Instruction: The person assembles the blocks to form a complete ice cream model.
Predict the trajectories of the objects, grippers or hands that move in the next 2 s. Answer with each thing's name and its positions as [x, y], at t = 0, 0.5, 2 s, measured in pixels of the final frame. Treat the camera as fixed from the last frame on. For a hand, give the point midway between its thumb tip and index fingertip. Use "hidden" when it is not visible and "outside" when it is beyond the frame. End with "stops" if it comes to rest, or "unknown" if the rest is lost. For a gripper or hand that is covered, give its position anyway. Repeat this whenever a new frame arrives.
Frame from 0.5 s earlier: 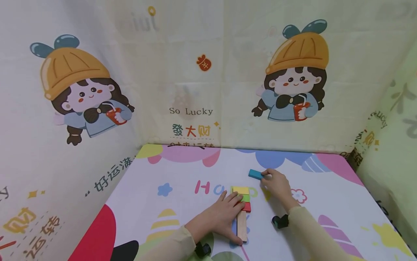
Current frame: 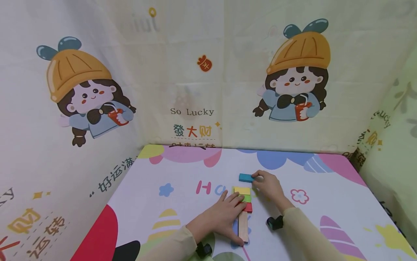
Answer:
left hand: [248, 226] [250, 222] [230, 178]

